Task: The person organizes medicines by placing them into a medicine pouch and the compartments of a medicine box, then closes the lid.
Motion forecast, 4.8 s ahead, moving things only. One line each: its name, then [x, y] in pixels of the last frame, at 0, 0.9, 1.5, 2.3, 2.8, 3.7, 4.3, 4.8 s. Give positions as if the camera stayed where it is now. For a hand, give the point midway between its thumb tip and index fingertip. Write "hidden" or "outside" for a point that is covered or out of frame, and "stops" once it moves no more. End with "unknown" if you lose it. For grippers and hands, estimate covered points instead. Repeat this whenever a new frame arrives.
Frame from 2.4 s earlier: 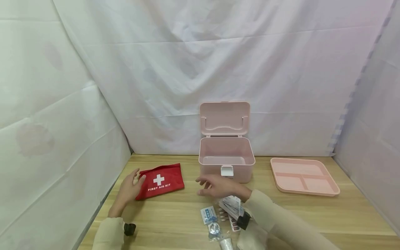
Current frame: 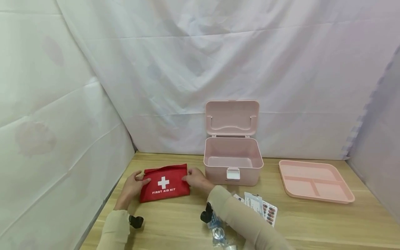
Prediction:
red first aid pouch: [164, 183] [168, 186] [174, 186] [181, 185] [181, 187] [184, 187] [187, 182] [187, 182]
left hand: [143, 176] [146, 174] [151, 174] [166, 175] [167, 180] [169, 186] [178, 178] [179, 179]
right hand: [182, 179] [189, 184] [196, 185] [204, 186] [201, 178] [176, 200] [178, 204] [179, 199]

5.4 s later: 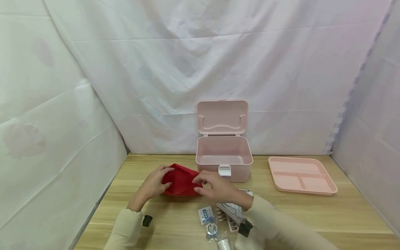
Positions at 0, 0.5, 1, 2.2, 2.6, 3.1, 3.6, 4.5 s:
large white dressing packet: [245, 201] [245, 201] [245, 201] [247, 204] [247, 204] [245, 201] [246, 205] [212, 182]
right hand: [194, 189] [220, 193] [236, 189] [241, 195] [243, 195] [246, 192] [247, 194] [221, 178]

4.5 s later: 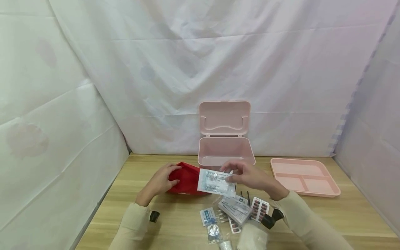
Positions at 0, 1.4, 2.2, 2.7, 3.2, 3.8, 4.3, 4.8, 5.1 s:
large white dressing packet: [217, 183] [190, 173] [186, 178] [185, 181] [185, 183] [186, 186] stops
right hand: [224, 179] [195, 173] [192, 180] [189, 184] [189, 185] [190, 186] [194, 179] [222, 190] [231, 198]

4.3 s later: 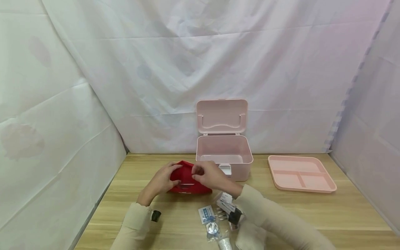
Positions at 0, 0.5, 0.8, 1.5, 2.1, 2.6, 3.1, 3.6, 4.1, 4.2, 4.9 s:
small blue and white wipe sachet: hidden [239, 196] hidden hidden hidden [240, 190] [240, 189] [241, 191] [240, 186] [236, 185] [198, 173]
white adhesive bandage strip: hidden [234, 202] [234, 202] [234, 201] [234, 199] [235, 195] [235, 194] [234, 197] stops
right hand: [192, 178] [221, 188] [229, 196] [231, 201] [231, 200] [234, 196] [235, 191] [237, 188] [237, 180] [233, 179] [192, 171]

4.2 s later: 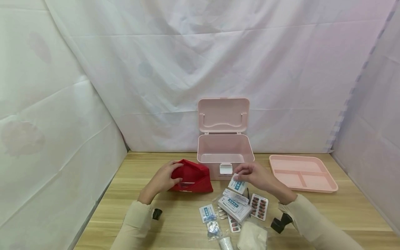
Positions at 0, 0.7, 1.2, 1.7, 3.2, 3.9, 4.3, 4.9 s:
small blue and white wipe sachet: [238, 184] [199, 172] [188, 174] [185, 173] [189, 181] stops
right hand: [235, 179] [194, 170] [182, 171] [183, 170] [198, 177] [226, 189] [233, 194] [235, 198]

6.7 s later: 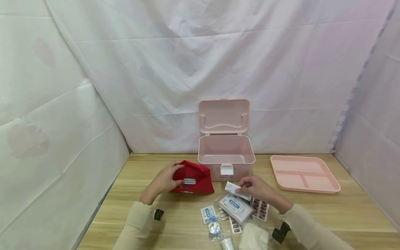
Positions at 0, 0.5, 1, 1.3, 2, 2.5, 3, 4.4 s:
white adhesive bandage strip: [238, 190] [235, 188] [224, 179] [215, 175] [196, 171] [186, 174] [181, 175] hidden
right hand: [238, 193] [235, 189] [224, 182] [214, 176] [194, 171] [185, 175] [186, 178] [185, 182]

